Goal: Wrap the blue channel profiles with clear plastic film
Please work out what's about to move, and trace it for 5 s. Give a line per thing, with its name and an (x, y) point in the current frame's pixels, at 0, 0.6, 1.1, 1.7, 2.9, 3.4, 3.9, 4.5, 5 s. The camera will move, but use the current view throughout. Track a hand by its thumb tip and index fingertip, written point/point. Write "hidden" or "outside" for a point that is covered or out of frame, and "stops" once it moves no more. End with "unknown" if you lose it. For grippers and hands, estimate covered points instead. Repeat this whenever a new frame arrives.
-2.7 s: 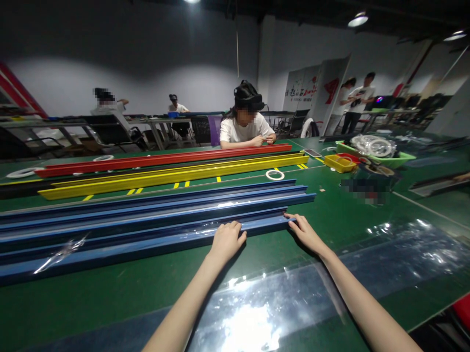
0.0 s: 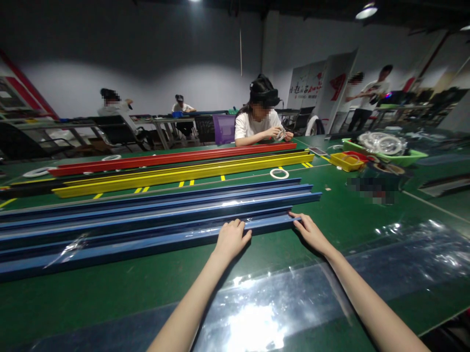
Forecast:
clear plastic film strip: (185, 234) (185, 233) (185, 233) (183, 233) (193, 226) stops
left hand: (250, 230)/(244, 230) (250, 230)/(243, 231) (246, 229)/(240, 231) (240, 231)/(239, 233) (242, 221)/(250, 211) (242, 230)/(248, 223) (243, 233)/(246, 225) (249, 234)/(251, 225) (249, 232)/(250, 225)

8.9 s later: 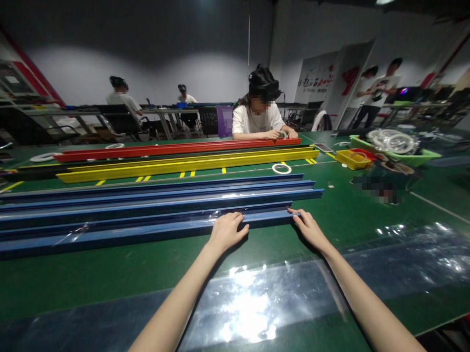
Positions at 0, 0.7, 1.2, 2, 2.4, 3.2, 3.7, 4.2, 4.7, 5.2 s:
blue channel profile: (148, 231) (148, 231) (148, 231) (147, 231) (148, 231) (146, 232) (133, 233) (129, 234) (124, 235) (123, 236)
clear plastic film strip: (187, 221) (185, 221) (185, 221) (184, 221) (185, 221) (182, 222) stops
left hand: (247, 226)/(245, 221) (248, 226)/(244, 222) (249, 226)/(243, 224) (249, 226)/(243, 224) (249, 226)/(243, 224) (248, 223)/(239, 224) (247, 224)/(239, 224) (247, 225)/(241, 225) (208, 207)/(212, 206) (196, 212)/(196, 213)
right hand: (294, 216)/(289, 215) (295, 216)/(289, 213) (294, 216)/(289, 213) (294, 216)/(289, 213) (295, 216)/(292, 213) (294, 216)/(295, 220) (296, 215)/(292, 211) (250, 224)/(247, 224) (252, 224)/(250, 225) (253, 223)/(251, 226)

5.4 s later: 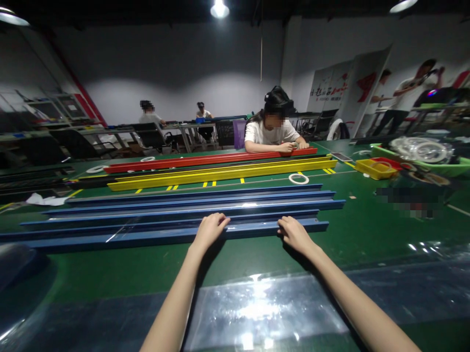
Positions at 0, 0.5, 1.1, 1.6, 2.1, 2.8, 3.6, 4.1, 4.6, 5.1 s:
blue channel profile: (169, 235) (184, 234) (188, 234) (191, 232) (192, 232) (195, 233) (203, 233) (205, 233) stops
clear plastic film strip: (213, 227) (218, 227) (219, 227) (220, 227) stops
left hand: (229, 219)/(227, 224) (245, 233)/(241, 231) (248, 235)/(244, 232) (247, 235)/(241, 235) (247, 234)/(241, 237) (247, 235)/(242, 233) (223, 237)/(220, 233) (227, 237)/(222, 235) stops
right hand: (282, 229)/(280, 231) (312, 229)/(309, 230) (317, 229)/(316, 230) (316, 229)/(316, 230) (297, 232)/(297, 226) (266, 234)/(267, 233) (274, 231)/(274, 232) (281, 231)/(283, 232) stops

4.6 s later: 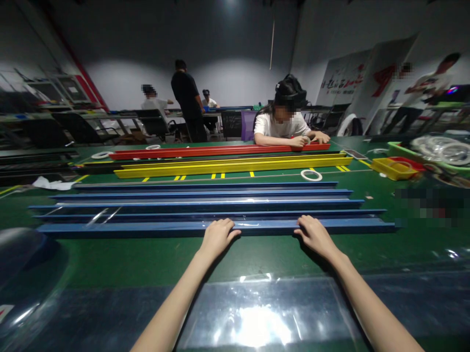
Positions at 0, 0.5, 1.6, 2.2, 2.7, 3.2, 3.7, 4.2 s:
blue channel profile: (217, 226) (219, 225) (221, 225) (229, 228) (227, 228) (231, 226) stops
clear plastic film strip: (235, 223) (235, 223) (235, 222) (235, 224) (235, 225) (245, 222) stops
left hand: (240, 231)/(233, 230) (240, 231)/(234, 228) (240, 231)/(234, 230) (229, 231)/(226, 226) (218, 233)/(215, 227) (235, 232)/(231, 226) (234, 232)/(228, 230) (234, 231)/(226, 232)
right hand: (297, 229)/(298, 230) (296, 228)/(298, 230) (268, 232)/(267, 224) (249, 231)/(248, 231) (254, 230)/(253, 232) (278, 229)/(277, 231) stops

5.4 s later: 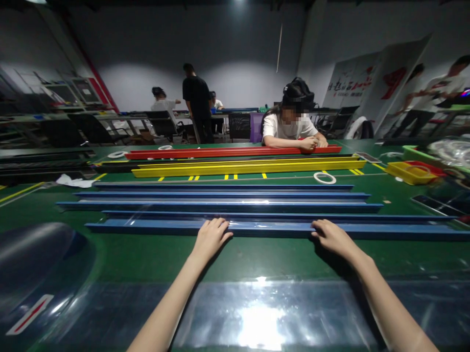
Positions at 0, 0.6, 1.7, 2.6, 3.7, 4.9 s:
clear plastic film strip: (268, 224) (262, 223) (261, 223) (261, 223) (263, 225) (258, 229)
left hand: (232, 233)/(230, 226) (232, 233)/(230, 227) (231, 233)/(226, 227) (228, 233)/(220, 230) (223, 233)/(218, 226) (218, 236)/(214, 234)
right hand: (313, 232)/(311, 232) (262, 234)/(262, 230) (262, 232)/(268, 231) (261, 232)/(268, 231) (271, 233)/(276, 233) (254, 237)/(256, 235)

